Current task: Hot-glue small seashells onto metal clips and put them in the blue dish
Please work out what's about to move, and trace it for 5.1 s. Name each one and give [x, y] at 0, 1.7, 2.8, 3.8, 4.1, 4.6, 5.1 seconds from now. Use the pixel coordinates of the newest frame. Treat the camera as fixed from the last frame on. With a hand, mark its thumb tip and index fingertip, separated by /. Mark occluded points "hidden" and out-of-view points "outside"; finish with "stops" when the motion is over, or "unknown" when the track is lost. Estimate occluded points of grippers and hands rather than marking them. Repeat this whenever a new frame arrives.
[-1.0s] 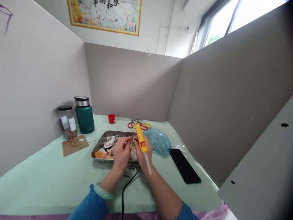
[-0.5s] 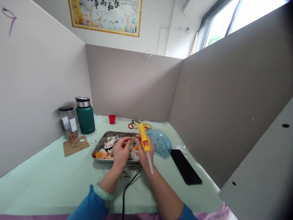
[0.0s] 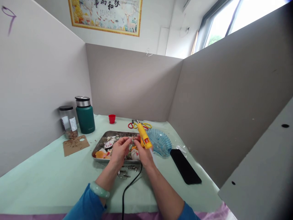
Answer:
yellow hot glue gun: [144, 136] [137, 138] [134, 140] stops
metal clip with small seashell: [132, 139] hidden [121, 131] stops
right hand: [135, 140]/[138, 136] [133, 142]/[131, 146] [130, 145]/[129, 153] stops

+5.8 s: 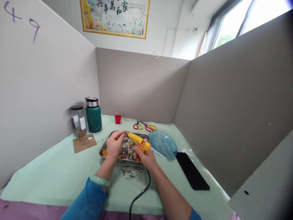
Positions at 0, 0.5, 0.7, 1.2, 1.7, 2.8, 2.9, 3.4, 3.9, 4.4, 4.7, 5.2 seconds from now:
yellow hot glue gun: [139, 141] [139, 141] [139, 141] [146, 139] [153, 138] [155, 136] [155, 136] [154, 136] stops
metal clip with small seashell: [126, 132] [127, 132] [127, 132] [128, 133] [138, 139] stops
left hand: [125, 133]/[126, 132] [126, 133]/[125, 133] [125, 133]/[125, 133] [127, 134]/[126, 133] [137, 139]/[136, 140] [133, 137]/[134, 140] [134, 138]/[134, 139] [136, 141]/[135, 139] [135, 140]/[135, 138] [137, 141]/[137, 139] stops
right hand: [135, 146]/[133, 152] [135, 146]/[134, 153] [135, 147]/[134, 153] [138, 144]/[139, 143] [141, 141]/[144, 137] [145, 139]/[149, 136] [145, 139]/[148, 136] [145, 139]/[148, 137] [144, 140]/[146, 138] stops

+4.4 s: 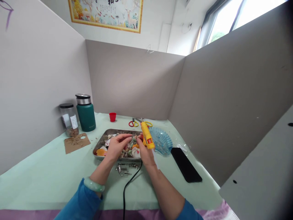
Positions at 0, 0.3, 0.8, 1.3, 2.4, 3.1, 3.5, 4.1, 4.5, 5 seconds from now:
metal clip with small seashell: [135, 136] [134, 137] [135, 136] [137, 136] [134, 138] [133, 139] [134, 139] [134, 138] [129, 136] [128, 136]
left hand: [132, 138]/[132, 136] [132, 139]/[133, 136] [132, 139]/[134, 136] [130, 136]/[132, 134] [132, 136]/[132, 142] [132, 138]/[131, 143] [132, 137]/[132, 143] [134, 139]/[131, 139] [129, 136]/[127, 137] [128, 137]/[127, 136]

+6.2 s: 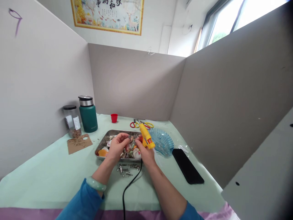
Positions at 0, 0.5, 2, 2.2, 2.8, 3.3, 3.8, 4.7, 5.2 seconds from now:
yellow hot glue gun: [146, 136] [146, 136] [149, 135] [149, 135] [150, 135] [150, 135] [149, 135] [150, 134] [164, 137]
metal clip with small seashell: [132, 139] [133, 139] [136, 139] [136, 139] [135, 138] [135, 138] [134, 137] [131, 138] [148, 133]
left hand: [130, 138]/[128, 137] [133, 140]/[129, 139] [134, 140]/[132, 140] [133, 139]/[132, 139] [132, 138]/[132, 139] [132, 139]/[132, 139] [132, 138]/[132, 139] [132, 137]/[130, 141] [148, 134]/[147, 136]
right hand: [137, 140]/[140, 136] [137, 140]/[139, 137] [139, 139]/[142, 136] [139, 139]/[142, 136] [139, 140]/[142, 136] [139, 139]/[142, 136] [139, 139]/[142, 136] [141, 138]/[143, 136] [152, 136]/[152, 134]

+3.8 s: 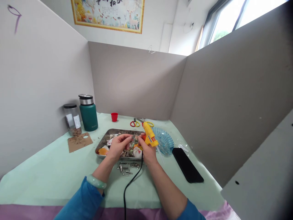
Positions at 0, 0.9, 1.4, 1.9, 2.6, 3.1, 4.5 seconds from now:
yellow hot glue gun: [150, 134] [150, 133] [164, 136] [182, 142] [131, 129] [142, 130] [139, 131]
metal clip with small seashell: [135, 136] [131, 136] [147, 132] [149, 134] [152, 135] stops
left hand: [133, 137]/[132, 138] [132, 136]/[130, 140] [148, 133]/[147, 135] unknown
right hand: [139, 138]/[143, 135] [141, 137]/[143, 134] [152, 135]/[153, 133] [170, 137]/[170, 136] [128, 136]/[128, 133] [136, 135]/[136, 133] [134, 136]/[134, 134]

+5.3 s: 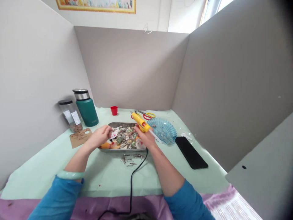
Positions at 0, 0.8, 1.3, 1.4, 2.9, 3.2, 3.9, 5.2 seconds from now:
yellow hot glue gun: [141, 122] [143, 130] [139, 133] [140, 132] [143, 132] [144, 132] [143, 129] [142, 123]
left hand: [112, 128]/[112, 132] [133, 139]/[136, 138] [121, 141]/[123, 143] [119, 140]/[120, 143] [119, 141]/[119, 144] unknown
right hand: [136, 127]/[136, 125] [135, 135]/[136, 133] [132, 137]/[132, 136] [132, 136]/[132, 136] [135, 136]/[135, 135] [135, 135]/[136, 135] [135, 132]/[137, 132] [135, 129]/[136, 128]

